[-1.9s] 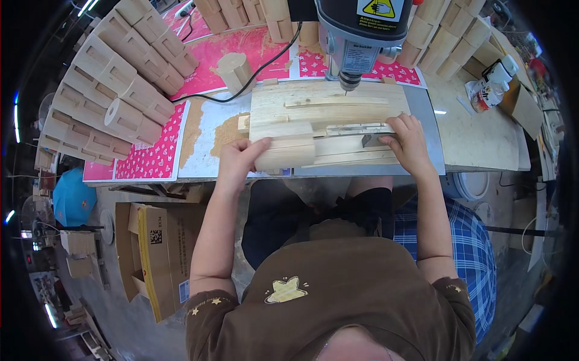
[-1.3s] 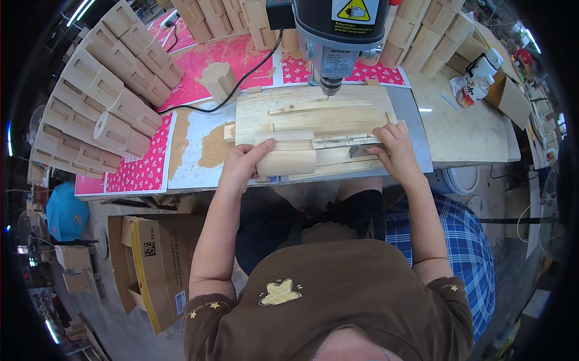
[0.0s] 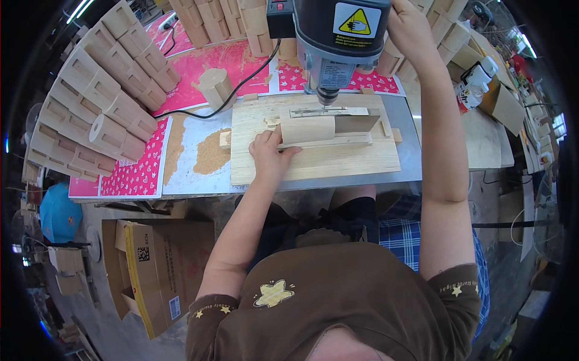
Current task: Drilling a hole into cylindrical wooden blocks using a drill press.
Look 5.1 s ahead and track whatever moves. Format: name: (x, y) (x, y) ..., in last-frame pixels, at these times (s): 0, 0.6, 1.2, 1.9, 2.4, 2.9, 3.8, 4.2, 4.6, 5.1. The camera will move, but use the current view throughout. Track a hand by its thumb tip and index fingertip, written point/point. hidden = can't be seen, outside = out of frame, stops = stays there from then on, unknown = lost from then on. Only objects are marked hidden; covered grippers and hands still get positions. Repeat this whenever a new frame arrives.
slotted cylindrical wooden block: (308, 127) (307, 127) (326, 125) (323, 125) (318, 128) (246, 166) (250, 158) (267, 167) (275, 157) (279, 166)
wooden drilling jig with metal plate: (345, 128) (343, 128) (361, 127) (358, 125) (351, 132) (326, 160) (330, 165) (325, 169) (330, 162) (331, 165)
drill press feed lever with red knob: (395, 9) (379, 121) (416, 40) (411, 42) (394, 10) stops
left hand: (297, 150)/(286, 129) (296, 149)/(286, 131) (312, 148)/(303, 126) (309, 148)/(300, 128) (302, 146)/(296, 132) (225, 154)/(228, 169) (253, 165)/(235, 179) (258, 162)/(243, 182) (265, 150)/(254, 170) (260, 154)/(257, 173)
right hand: outside (366, 110)/(366, 107) (398, 22)/(397, 31) (394, 27)/(388, 28) (351, 130)/(356, 111) (353, 149)/(356, 135) (358, 156)/(361, 142) (351, 160)/(354, 145) (355, 157)/(360, 143) (356, 159)/(360, 144)

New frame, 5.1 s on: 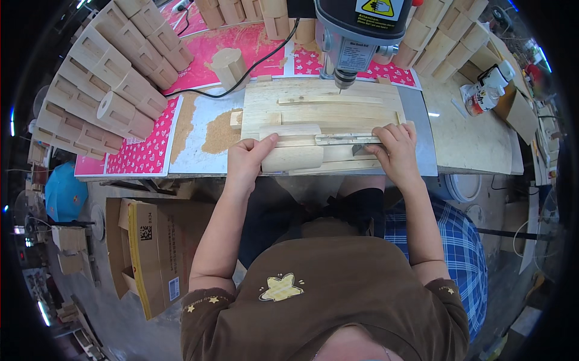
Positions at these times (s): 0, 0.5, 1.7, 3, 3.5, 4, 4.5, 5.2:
slotted cylindrical wooden block: (291, 148) (334, 137) (320, 113) (343, 111) (340, 110) (303, 128) (92, 104) (92, 96)
wooden drilling jig with metal plate: (344, 152) (367, 140) (355, 116) (374, 115) (375, 114) (361, 138) (361, 153) (353, 153)
drill press feed lever with red knob: (417, 2) (417, 2) (412, 99) (397, 107) outside hidden hidden hidden
left hand: (272, 134)/(268, 153) (313, 153)/(300, 135) (304, 135)/(297, 114) (326, 135)/(318, 110) (329, 132)/(316, 111) (286, 150)/(280, 130) (96, 110)/(86, 106) (199, 78)/(181, 66)
right hand: (369, 148)/(374, 133) (375, 142)/(373, 120) (402, 93)/(399, 87) (383, 100)/(383, 95) outside (389, 139)/(392, 125) (396, 158)/(402, 146) (394, 160)/(399, 147)

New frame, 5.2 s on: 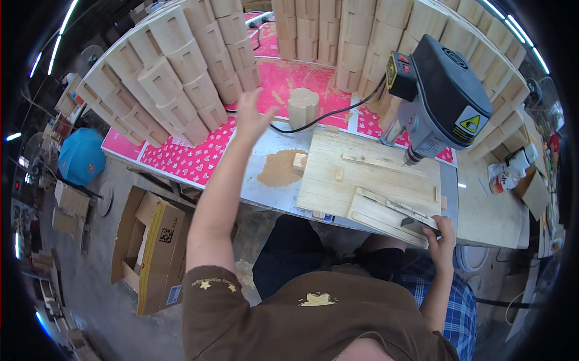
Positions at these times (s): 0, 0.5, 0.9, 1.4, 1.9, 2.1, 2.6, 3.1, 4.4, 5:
slotted cylindrical wooden block: (303, 108) (289, 102) (300, 133) (350, 207) (352, 208) (356, 207) (378, 211) (385, 175) (381, 172) (399, 180)
wooden drilling jig with metal plate: (394, 218) (391, 219) (387, 224) (393, 214) (395, 217) (395, 215) (401, 220) (408, 185) (408, 183) (425, 191)
drill press feed lever with red knob: hidden (490, 108) (490, 108) (490, 108) (490, 108) (490, 108) (490, 108) (490, 108) (449, 185) (490, 111)
left hand: (274, 108)/(260, 89) (289, 106)/(271, 93) (272, 115)/(275, 100) (365, 200)/(356, 183) (366, 202)/(365, 187) (371, 202)/(369, 188) (344, 163)/(348, 165) (367, 198)/(361, 165) (361, 191)/(361, 169) (379, 197)/(378, 175)
right hand: (426, 231)/(434, 220) (415, 230)/(426, 219) (409, 232)/(417, 219) (420, 216)/(423, 204) (421, 218)/(425, 207) (421, 216)/(424, 205) (409, 219)/(417, 207) (416, 184)/(423, 170) (440, 177)/(442, 166) (485, 96)/(481, 106)

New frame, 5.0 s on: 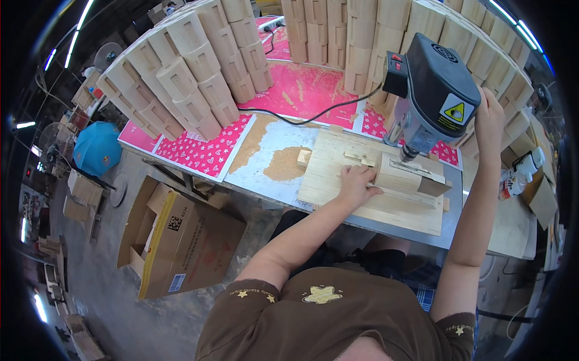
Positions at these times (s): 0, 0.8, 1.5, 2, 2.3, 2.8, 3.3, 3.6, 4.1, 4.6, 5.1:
slotted cylindrical wooden block: (398, 175) (395, 174) (392, 174) (338, 179) (362, 188) (389, 171) (378, 170) (378, 170) (378, 169) (394, 175) (394, 174)
wooden drilling jig with metal plate: (425, 187) (422, 184) (418, 186) (388, 196) (392, 202) (414, 180) (407, 181) (407, 181) (407, 181) (422, 185) (420, 184)
drill press feed lever with red knob: (484, 101) (482, 150) (480, 93) (480, 93) (480, 93) (480, 93) (480, 93) (489, 123) (440, 184) (480, 92) (442, 185)
left hand: (379, 192)/(378, 170) (378, 190)/(374, 170) (372, 191)/(368, 176) (325, 164)/(319, 179) (354, 176)/(345, 187) (372, 198)/(369, 167) (361, 190)/(361, 161) (361, 189)/(360, 162) (360, 187)/(359, 170) (375, 191)/(377, 165) (374, 190)/(376, 170)
right hand: (478, 86)/(476, 97) (471, 131)/(471, 140) (426, 190)/(433, 175) (417, 199)/(424, 185) (416, 203)/(422, 188) (420, 182)/(426, 167) (476, 105)/(477, 98) (480, 109)/(476, 111) (433, 174)/(434, 170) (475, 76)/(471, 84) (439, 177)/(438, 170)

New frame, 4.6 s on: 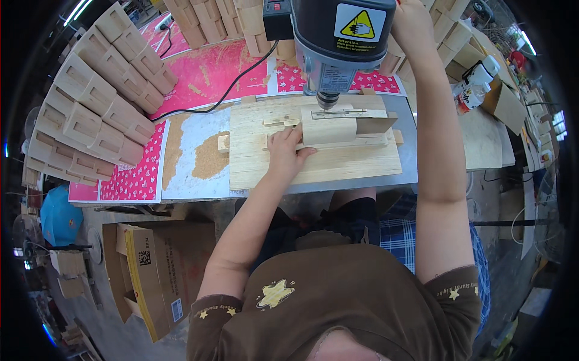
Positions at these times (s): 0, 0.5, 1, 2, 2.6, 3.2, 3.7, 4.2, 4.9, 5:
slotted cylindrical wooden block: (328, 126) (328, 126) (328, 126) (269, 159) (325, 138) (307, 128) (309, 130) (307, 129) (330, 126) (329, 127)
wooden drilling jig with metal plate: (364, 127) (361, 127) (364, 127) (326, 157) (358, 140) (344, 128) (345, 129) (344, 129) (366, 128) (364, 127)
drill press feed lever with red knob: (402, 7) (383, 124) (401, 10) (401, 7) (401, 7) (401, 7) (410, 110) (418, 91) (401, 120) (384, 121)
left hand: (314, 151)/(306, 123) (312, 150)/(306, 128) (313, 150)/(305, 123) (247, 147)/(250, 162) (302, 152)/(294, 141) (297, 155)/(286, 129) (294, 151)/(287, 133) (296, 155)/(285, 128) (315, 150)/(304, 128) (314, 151)/(304, 127)
right hand: outside/(387, 1) (377, 117)/(373, 108) outside/(385, 2) (354, 146)/(357, 130) (363, 140)/(366, 122) (415, 28)/(420, 17) (393, 95)/(392, 89) (400, 76)/(394, 71) (387, 106)/(380, 106) (376, 114)/(370, 109)

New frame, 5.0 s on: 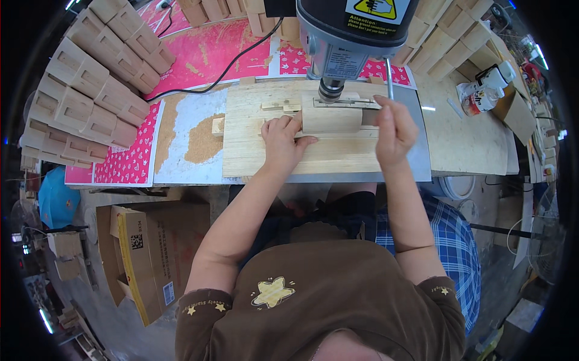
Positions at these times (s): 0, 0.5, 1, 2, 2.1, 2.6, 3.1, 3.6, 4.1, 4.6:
slotted cylindrical wooden block: (331, 115) (330, 113) (326, 115) (55, 95) (48, 94) (60, 77) stops
wooden drilling jig with metal plate: (368, 118) (369, 118) (362, 123) (329, 166) (326, 162) (324, 166) (320, 164) (322, 170) (329, 176) (327, 175)
drill press feed lever with red knob: (392, 116) (438, 10) outside outside outside outside outside outside hidden hidden
column of stacked cylindrical wooden blocks: (259, 17) (259, 17) (259, 17) (259, 17) (259, 17) (259, 17) (259, 17) (259, 17) outside outside
left hand: (313, 140)/(304, 113) (310, 139)/(301, 115) (304, 138)/(298, 121) (41, 106)/(34, 102) (40, 96)/(32, 95) (84, 94)/(48, 119) (96, 58)/(59, 79) outside (274, 18)/(253, 2) (269, 19)/(248, 4)
right hand: (384, 107)/(377, 101) outside (371, 121)/(376, 106) (365, 164)/(370, 148) (365, 164)/(369, 147) (367, 167)/(371, 152) (362, 166)/(368, 150) (359, 175)/(366, 157) (367, 181)/(370, 164) (368, 180)/(371, 164)

